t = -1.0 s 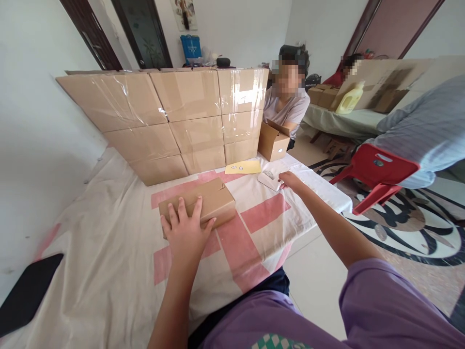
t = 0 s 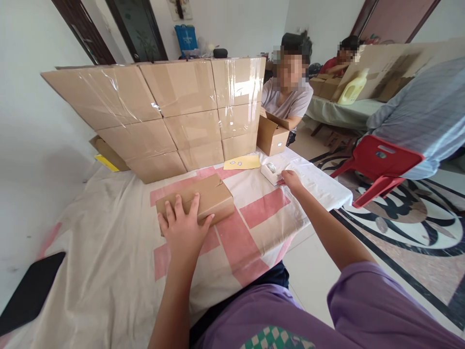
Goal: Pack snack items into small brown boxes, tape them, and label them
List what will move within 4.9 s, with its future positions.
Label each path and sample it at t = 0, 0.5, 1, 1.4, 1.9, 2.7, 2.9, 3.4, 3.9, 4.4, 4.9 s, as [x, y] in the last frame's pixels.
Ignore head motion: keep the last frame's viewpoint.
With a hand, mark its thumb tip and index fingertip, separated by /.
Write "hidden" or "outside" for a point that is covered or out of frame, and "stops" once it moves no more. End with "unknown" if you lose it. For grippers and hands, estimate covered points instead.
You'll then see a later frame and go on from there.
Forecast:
piece of clear tape: hidden hidden hidden hidden hidden hidden hidden hidden hidden [214, 185] [198, 188]
left hand: [208, 212]/[196, 196] [209, 212]/[195, 196] [209, 213]/[195, 196] [209, 213]/[196, 196] [208, 212]/[195, 196] [208, 213]/[195, 197] [208, 212]/[195, 197] [208, 212]/[194, 197] [207, 212]/[196, 197] [188, 196]/[181, 203] [188, 191]/[178, 193]
right hand: [279, 174]/[280, 176] [280, 175]/[280, 177] [277, 176]/[280, 179] [276, 177]/[279, 178] [276, 176]/[279, 177] [277, 176]/[281, 178] [277, 177]/[281, 178] [277, 175]/[277, 176] [251, 189]/[253, 194] [211, 182]/[214, 187] [195, 183]/[200, 188]

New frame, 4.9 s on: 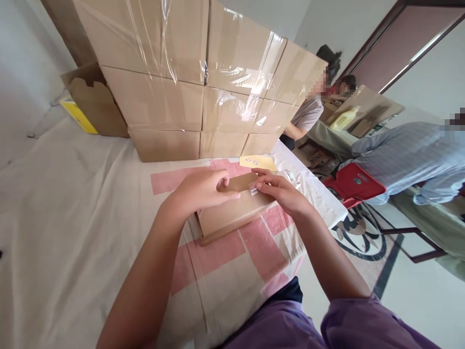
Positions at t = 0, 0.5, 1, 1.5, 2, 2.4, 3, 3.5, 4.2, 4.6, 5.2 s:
small brown cardboard box: [234, 206] [236, 207] [239, 208] [237, 206] [237, 200] [236, 202] [237, 202] [237, 201] [239, 196] stops
left hand: [238, 191]/[222, 191] [235, 196]/[239, 203] [235, 197]/[235, 209] [238, 195]/[243, 200] [240, 200]/[251, 202] [241, 201]/[251, 199] [245, 202]/[251, 196] [255, 213]/[256, 188] [250, 212]/[256, 193] stops
right hand: [254, 184]/[253, 190] [258, 191]/[254, 186] [258, 190]/[256, 188] [252, 193]/[250, 190] [253, 193]/[251, 191] [253, 191]/[248, 182] [243, 179]/[244, 180] [264, 161]/[261, 160] [257, 165]/[252, 162] [253, 162]/[249, 158] [259, 156]/[259, 159]

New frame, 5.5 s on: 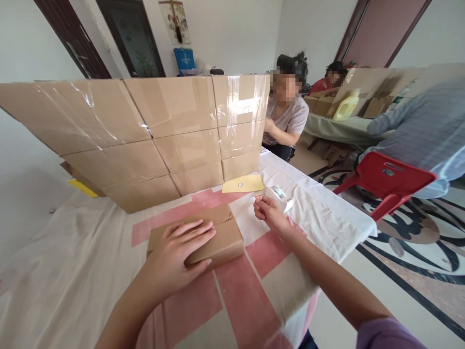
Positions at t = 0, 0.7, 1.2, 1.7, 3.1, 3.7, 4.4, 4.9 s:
small brown cardboard box: [196, 241] [193, 244] [195, 243] [194, 242] [196, 240] [195, 240] [280, 217] [289, 162]
small white label sticker: [256, 198] [238, 219] [239, 227] [238, 225] [237, 228] [236, 232] hidden hidden
left hand: [206, 255]/[214, 232] [210, 258]/[214, 231] [210, 260]/[214, 232] [210, 257]/[216, 231] [207, 255]/[215, 230] [207, 255]/[215, 231] [156, 276]/[165, 270] unknown
right hand: [255, 198]/[257, 204] [241, 221]/[241, 224] [238, 229]/[239, 230] [240, 229]/[242, 228] [241, 239]/[230, 228] [244, 237]/[235, 239] [332, 244]/[339, 194] [284, 171]/[307, 152]

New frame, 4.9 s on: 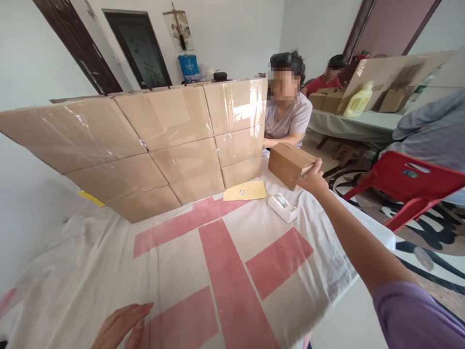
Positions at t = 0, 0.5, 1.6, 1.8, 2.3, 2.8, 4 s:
small brown cardboard box: [293, 166] [279, 158] stops
small brown cardboard box: hidden [65, 190] [84, 182] outside [113, 278] [194, 276] [129, 342]
yellow snack box: [92, 199] [92, 199] [45, 244] [25, 264] [153, 324] outside [166, 322]
right hand: [285, 178]/[310, 156] [183, 200]/[183, 185] [65, 204]/[83, 191] [5, 255]/[31, 234] [167, 321]/[145, 293] [197, 328]/[179, 292] [199, 323]/[188, 288]

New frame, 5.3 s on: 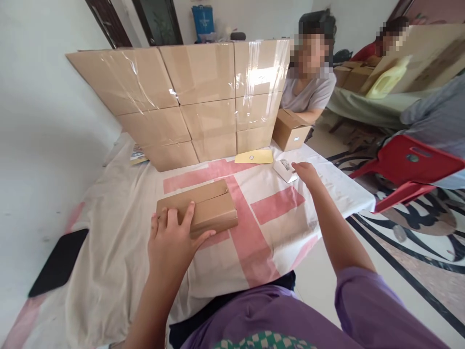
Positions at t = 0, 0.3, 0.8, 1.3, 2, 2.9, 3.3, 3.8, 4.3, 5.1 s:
small white label sticker: [251, 157] [251, 157] [251, 157] [251, 157] [251, 157] [252, 156] [252, 156] hidden hidden [231, 206]
left hand: [212, 231]/[192, 205] [207, 229]/[191, 207] [202, 230]/[190, 207] [203, 229]/[191, 206] [204, 228]/[191, 208] [203, 226]/[190, 208] [201, 226]/[191, 206] [201, 227]/[191, 205] [201, 225]/[191, 207] [188, 227]/[180, 208]
right hand: [291, 167]/[291, 172] [287, 171]/[294, 170] [284, 165]/[294, 167] [288, 178]/[295, 180] [198, 207]/[202, 207] [233, 162]/[233, 161] [255, 159]/[251, 157] [251, 161]/[251, 159] [249, 163]/[250, 161] [233, 205]/[232, 206]

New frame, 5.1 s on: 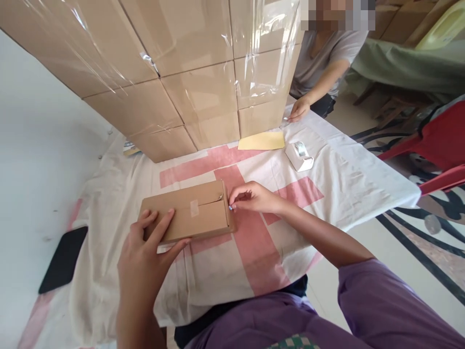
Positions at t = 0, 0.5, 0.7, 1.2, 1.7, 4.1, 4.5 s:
small brown cardboard box: [187, 213] [187, 210] [189, 212] outside [322, 112] [302, 97] [302, 97]
small brown cardboard box: hidden hidden hidden hidden hidden [156, 204] [168, 216]
colorful printed snack bag: [132, 148] [132, 148] [132, 148] hidden hidden outside [134, 190]
small white label sticker: [231, 207] [231, 205] [256, 187] [302, 155] [334, 133] hidden [321, 85]
piece of clear tape: [194, 207] [194, 207] [194, 209] outside hidden hidden hidden
left hand: [180, 233]/[169, 211] [183, 229]/[172, 208] [180, 232]/[173, 210] [417, 163]/[456, 142] [316, 125]/[326, 111] outside/[11, 191] [95, 198]/[91, 201]
right hand: [232, 207]/[232, 207] [229, 212]/[224, 186] [229, 223]/[214, 196] [449, 206]/outside [329, 128]/[338, 115] [209, 189]/[195, 196] [213, 194]/[202, 199]

